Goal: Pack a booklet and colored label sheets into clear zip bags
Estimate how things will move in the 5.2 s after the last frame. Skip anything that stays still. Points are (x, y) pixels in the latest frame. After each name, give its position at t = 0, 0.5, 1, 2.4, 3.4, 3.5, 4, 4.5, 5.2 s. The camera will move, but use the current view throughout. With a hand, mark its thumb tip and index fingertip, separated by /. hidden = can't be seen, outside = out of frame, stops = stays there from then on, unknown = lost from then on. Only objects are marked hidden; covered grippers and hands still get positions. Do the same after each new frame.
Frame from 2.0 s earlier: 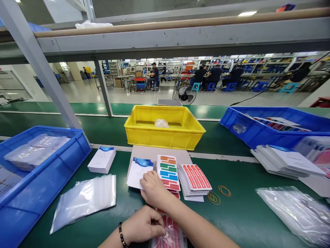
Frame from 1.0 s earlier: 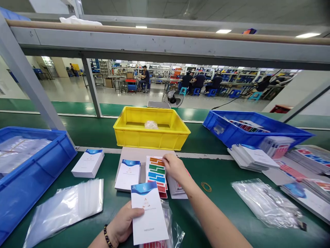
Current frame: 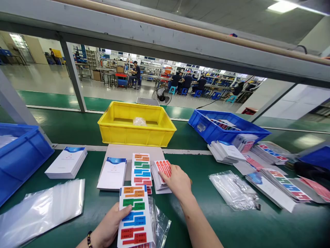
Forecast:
multicolored label sheet: (134, 216) (133, 216) (128, 213) hidden hidden hidden hidden hidden hidden
red label sheet: (164, 169) (165, 170) (143, 197) (136, 198) (137, 232) (137, 233) (136, 237) (138, 241) (138, 241)
clear zip bag: (158, 227) (158, 227) (158, 227) (137, 235) (137, 227) (138, 227) (136, 230) stops
left hand: (133, 204)/(136, 204) (133, 204)/(136, 203) (125, 194)/(135, 199) (130, 204)/(131, 212) (133, 204)/(128, 211) (134, 206)/(130, 210) (135, 205)/(131, 212) (95, 198)/(98, 195) (40, 217)/(31, 229)
right hand: (163, 170)/(170, 170) (165, 168)/(173, 172) (150, 191)/(155, 196) (146, 186)/(144, 178) (141, 204)/(142, 208) (140, 205)/(140, 209) (136, 205)/(136, 213) (147, 192)/(144, 195) (144, 196)/(142, 200)

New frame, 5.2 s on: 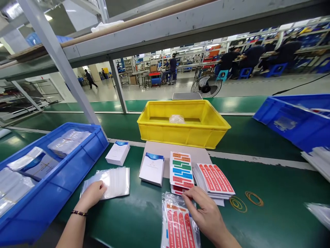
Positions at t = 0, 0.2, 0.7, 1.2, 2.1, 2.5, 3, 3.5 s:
white booklet with blue header: (152, 168) (152, 168) (152, 168) (152, 168) (152, 168) (152, 168) (150, 167) (155, 174)
clear zip bag: (107, 183) (107, 183) (146, 201) (152, 198) (168, 203) (177, 227) (179, 227) (183, 219)
left hand: (105, 186)/(101, 192) (104, 187)/(99, 193) (149, 206)/(146, 215) (170, 195)/(167, 207) (169, 199)/(160, 206) (166, 205)/(171, 206) (166, 215)/(164, 221) (144, 181)/(164, 194)
right hand: (185, 195)/(183, 199) (184, 196)/(183, 200) (167, 212)/(162, 199) (171, 209)/(165, 198) (173, 205)/(173, 201) (178, 208)/(172, 213) (158, 186)/(154, 180) (165, 181)/(160, 183)

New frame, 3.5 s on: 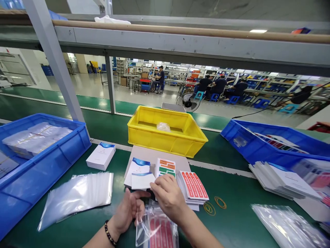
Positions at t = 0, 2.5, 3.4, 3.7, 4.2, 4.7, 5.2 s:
multicolored label sheet: (166, 168) (155, 211) (154, 217) (154, 217) (154, 216) (147, 232) (158, 197)
red label sheet: (194, 185) (190, 179) (190, 183) (191, 183) (192, 183) (151, 209) (154, 218)
left hand: (132, 188)/(150, 202) (155, 205)/(150, 208) (154, 204)/(150, 210) (155, 204)/(150, 209) (152, 199)/(156, 206) (148, 194)/(156, 206) (154, 207)/(160, 214)
right hand: (154, 189)/(148, 190) (188, 184)/(194, 187) (193, 196)/(193, 195) (193, 195)/(194, 196) (201, 194)/(193, 184) (155, 228)/(150, 223) (167, 206)/(161, 200)

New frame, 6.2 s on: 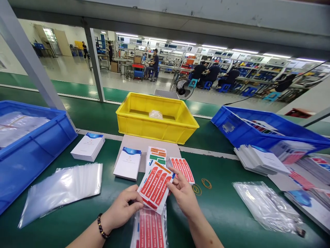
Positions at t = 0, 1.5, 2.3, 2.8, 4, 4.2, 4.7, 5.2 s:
red label sheet: (155, 186) (145, 230) (146, 232) (148, 234) (150, 227) stops
clear zip bag: hidden hidden hidden hidden (66, 188) (69, 186) (117, 195) (121, 201)
left hand: (145, 204)/(146, 210) (146, 197)/(140, 200) (142, 202)/(145, 199) (142, 199)/(141, 204) (72, 180)/(65, 193) (64, 192)/(54, 200) (116, 197)/(113, 209) (146, 185)/(142, 197)
right hand: (166, 181)/(167, 168) (152, 199)/(153, 202) (151, 198)/(153, 204) (151, 200)/(151, 204) (157, 193)/(153, 192) (155, 196)/(151, 194) (145, 209)/(137, 200) (151, 203)/(142, 194)

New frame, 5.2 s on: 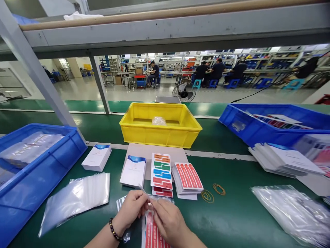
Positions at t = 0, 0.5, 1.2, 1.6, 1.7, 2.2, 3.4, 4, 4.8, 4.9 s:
white booklet with blue header: (134, 171) (134, 171) (134, 171) (134, 171) (134, 171) (132, 171) (145, 205) (147, 212) hidden hidden
multicolored label sheet: (161, 171) (161, 171) (161, 171) (161, 171) (161, 171) (161, 171) (162, 170) (164, 170) (152, 212) (152, 212)
clear zip bag: (126, 208) (132, 197) (136, 205) (154, 223) (153, 224) (150, 227) (164, 224) stops
left hand: (150, 192)/(148, 205) (154, 203)/(148, 212) (146, 196)/(141, 207) (144, 208)/(143, 213) (143, 208)/(143, 213) (150, 221)/(145, 225) (142, 196)/(150, 194) (146, 202)/(154, 201) (149, 196)/(155, 201) (150, 197)/(155, 201)
right hand: (157, 211)/(147, 201) (154, 206)/(155, 218) (154, 209)/(150, 210) (158, 215)/(168, 221) (157, 206)/(162, 214) (136, 183)/(138, 187) (165, 161)/(165, 155) (173, 153)/(174, 158) (182, 175)/(191, 180) (181, 176)/(190, 180)

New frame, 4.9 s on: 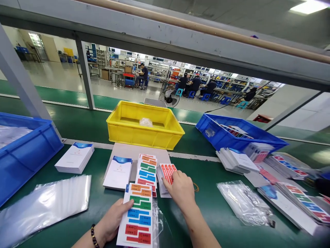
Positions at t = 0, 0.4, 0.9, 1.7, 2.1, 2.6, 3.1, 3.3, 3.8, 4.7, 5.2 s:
multicolored label sheet: (137, 215) (137, 215) (130, 225) (140, 190) (162, 170) hidden hidden hidden hidden hidden hidden
red label sheet: (169, 172) (170, 174) (139, 201) (138, 217) (148, 184) (145, 200) (136, 243) (141, 241) (141, 243) (139, 245) (142, 244)
clear zip bag: (158, 224) (158, 224) (158, 224) (158, 224) (141, 230) (141, 236) (138, 230) (142, 229) (142, 230) (140, 230) (142, 233)
left hand: (137, 200)/(141, 203) (137, 199)/(140, 203) (128, 188)/(141, 196) (138, 205)/(144, 206) (138, 220)/(137, 230) (138, 211)/(136, 219) (136, 203)/(136, 207) (139, 206)/(134, 208) (139, 205)/(134, 212) (138, 205)/(132, 211) (137, 207)/(138, 206)
right hand: (166, 176)/(173, 180) (175, 181)/(173, 183) (141, 217)/(135, 211) (149, 194)/(147, 184) (164, 179)/(162, 174) (154, 186)/(153, 182) (146, 214)/(141, 216) (150, 208)/(143, 198) (147, 205)/(148, 211) (145, 206)/(146, 213) (145, 204)/(144, 210)

